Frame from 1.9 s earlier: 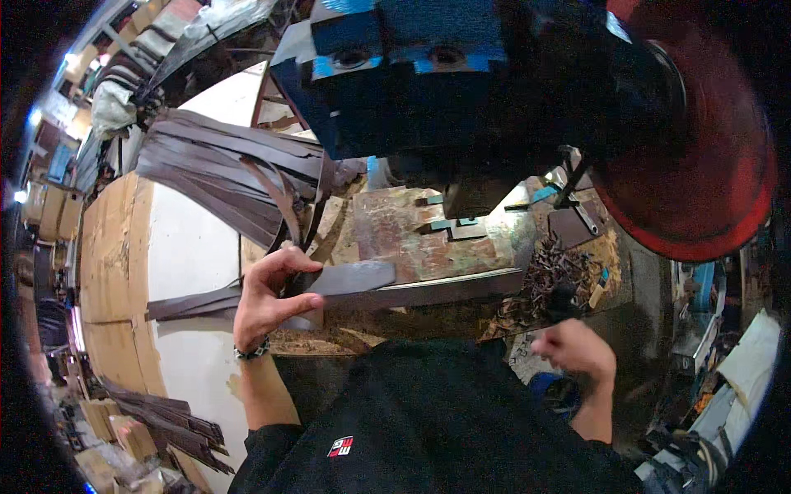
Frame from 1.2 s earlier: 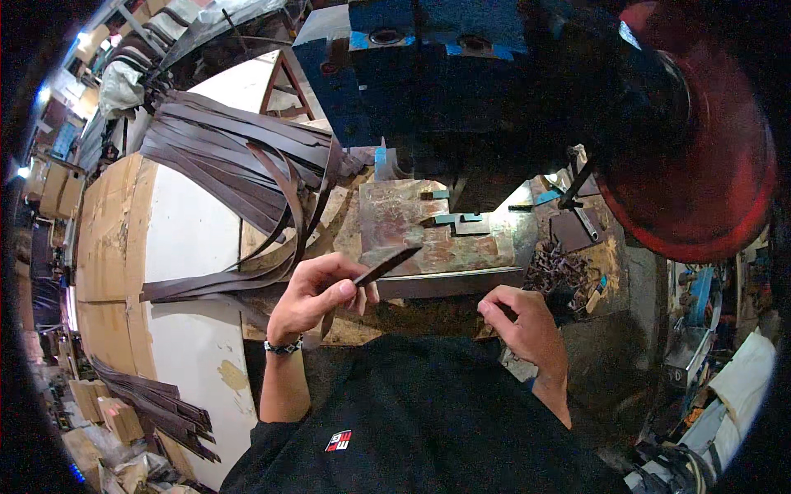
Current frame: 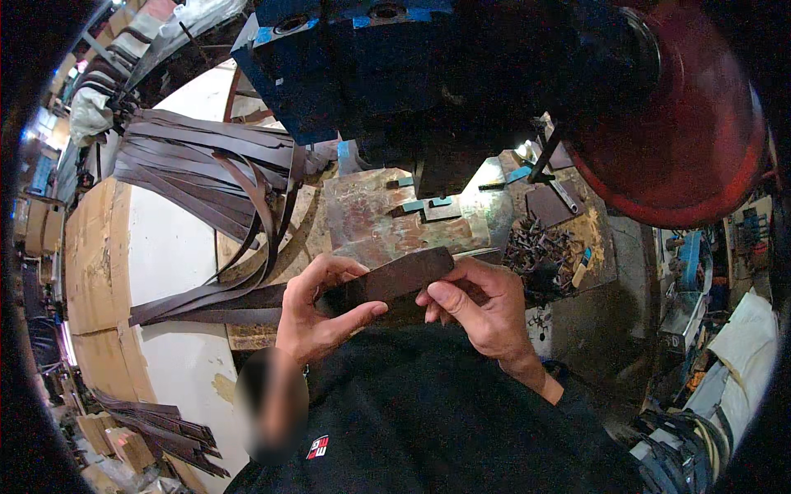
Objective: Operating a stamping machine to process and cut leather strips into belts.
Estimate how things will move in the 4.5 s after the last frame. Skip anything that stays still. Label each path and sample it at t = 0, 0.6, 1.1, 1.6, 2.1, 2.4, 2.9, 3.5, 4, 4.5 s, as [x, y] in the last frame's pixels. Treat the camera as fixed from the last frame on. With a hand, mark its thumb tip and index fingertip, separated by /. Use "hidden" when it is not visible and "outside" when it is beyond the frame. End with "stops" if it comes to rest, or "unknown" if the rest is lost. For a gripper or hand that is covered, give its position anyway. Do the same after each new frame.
dark brown leather strip: [371, 285] [369, 285] [231, 268] [253, 248] hidden hidden hidden hidden hidden hidden
dark brown leather strip: [373, 281] [373, 281] [373, 281] [429, 267] [436, 243] [433, 234] [428, 230] [443, 228] [437, 209] [412, 205]
left hand: [384, 307]/[361, 271] [384, 304]/[359, 271] [176, 243]/[161, 234] [431, 274]/[422, 236] [425, 258]/[415, 229] [411, 242]/[407, 216] [390, 233]/[391, 213] [394, 233]/[391, 212] [373, 214]/[372, 195] [370, 210]/[370, 190]
right hand: [433, 284]/[427, 291] [434, 286]/[426, 287] [462, 284]/[461, 248] [477, 269]/[472, 235] [460, 250]/[458, 217] [452, 245]/[454, 213] [444, 259]/[452, 228] [437, 261]/[449, 230] [431, 248]/[450, 211] [423, 231]/[438, 195]

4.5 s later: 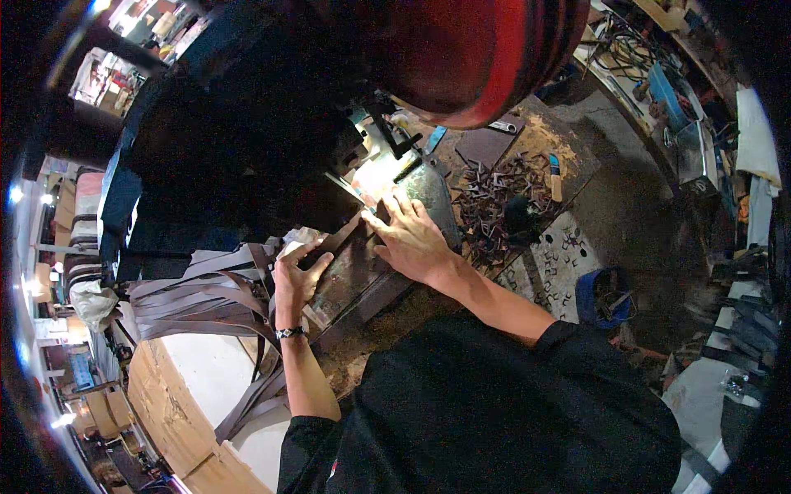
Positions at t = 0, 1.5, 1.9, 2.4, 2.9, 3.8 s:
dark brown leather strip: [329, 245] [328, 242] [329, 242] [308, 257] [348, 289] [317, 309]
left hand: [327, 256]/[319, 240] [335, 248]/[322, 237] [336, 247]/[325, 236] [311, 270]/[298, 252] [362, 284]/[345, 283] [328, 322]/[307, 280]
right hand: [377, 247]/[368, 210] [425, 139]/[429, 165] [438, 142]/[443, 185] [408, 217]/[408, 224] [370, 273]/[386, 275] [464, 271]/[466, 252]

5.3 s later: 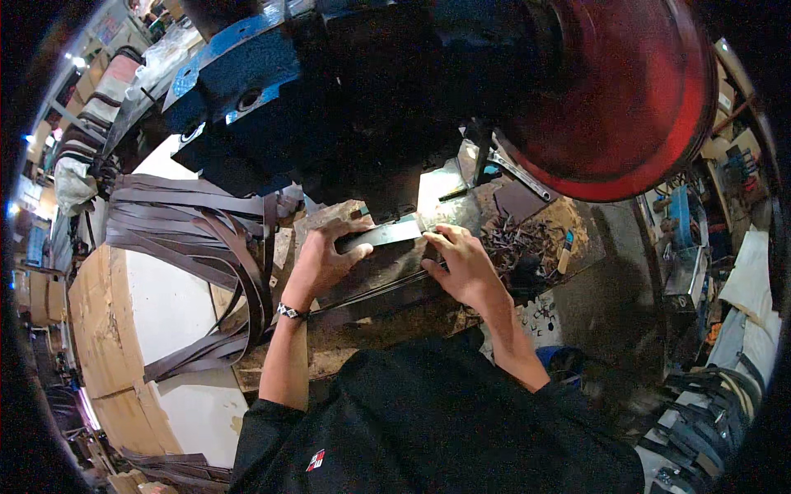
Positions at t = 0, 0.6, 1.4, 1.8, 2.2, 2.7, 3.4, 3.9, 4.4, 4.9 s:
dark brown leather strip: [373, 237] [364, 235] [358, 226] [358, 226] [355, 227] [357, 226] [348, 284] [368, 291] [293, 280] [210, 292]
left hand: [370, 248]/[366, 226] [359, 243]/[351, 225] [360, 234]/[350, 218] [360, 235]/[349, 219] [360, 235]/[348, 221] [361, 236]/[350, 226] [352, 296]/[341, 269] [382, 296]/[362, 281] [283, 275]/[329, 266] [158, 268]/[180, 242]
right hand: [428, 259]/[428, 231] [408, 260]/[410, 221] [408, 248]/[409, 214] [413, 246]/[418, 220] [494, 184]/[486, 201] [515, 191]/[500, 220] [401, 271]/[408, 284] [397, 329]/[414, 324] [440, 313]/[451, 301] [440, 291]/[431, 265]

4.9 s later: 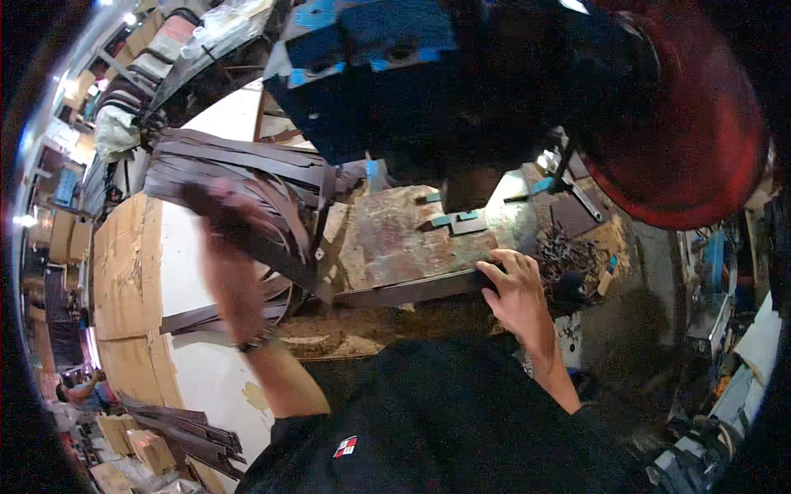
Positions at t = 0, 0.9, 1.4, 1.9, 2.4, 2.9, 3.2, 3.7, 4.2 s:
dark brown leather strip: [402, 293] [417, 224] [418, 215] [416, 210] [414, 212] [413, 211] [391, 208] [412, 258] [439, 283]
left hand: [207, 218]/[235, 197] [425, 235]/[414, 214] [417, 226]/[410, 207] [412, 223]/[404, 203] [413, 223]/[405, 205] [412, 223]/[405, 206] [393, 218]/[384, 199] [427, 268]/[407, 248] [443, 287]/[447, 263]
right hand: [487, 289]/[484, 262] [480, 246]/[491, 215] [460, 246]/[470, 210] [460, 237]/[469, 206] [561, 189]/[545, 205] [569, 206]/[545, 238] [519, 237]/[508, 256] [458, 257]/[463, 269] [455, 278]/[469, 281]

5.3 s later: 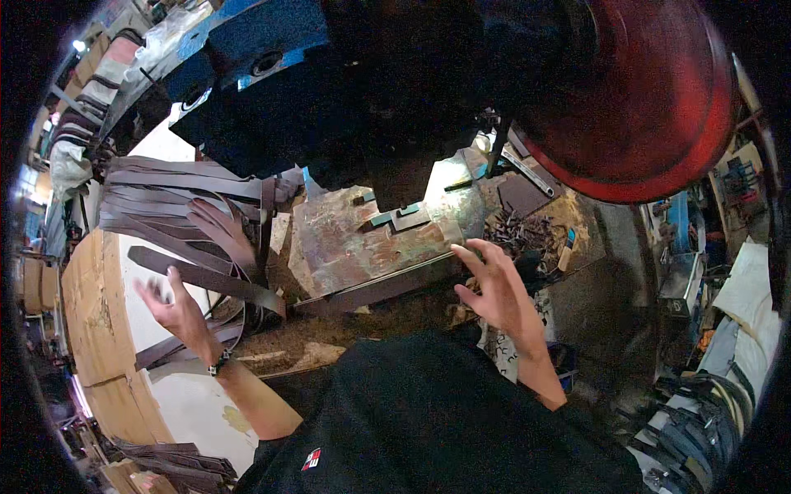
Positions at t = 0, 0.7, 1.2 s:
dark brown leather strip: [377, 290] [385, 247] [359, 215]
left hand: [170, 273]/[147, 274] [384, 260]/[375, 231] [361, 222]/[355, 204]
right hand: [455, 289]/[455, 251] [425, 251]/[419, 221] [421, 235]/[422, 202]

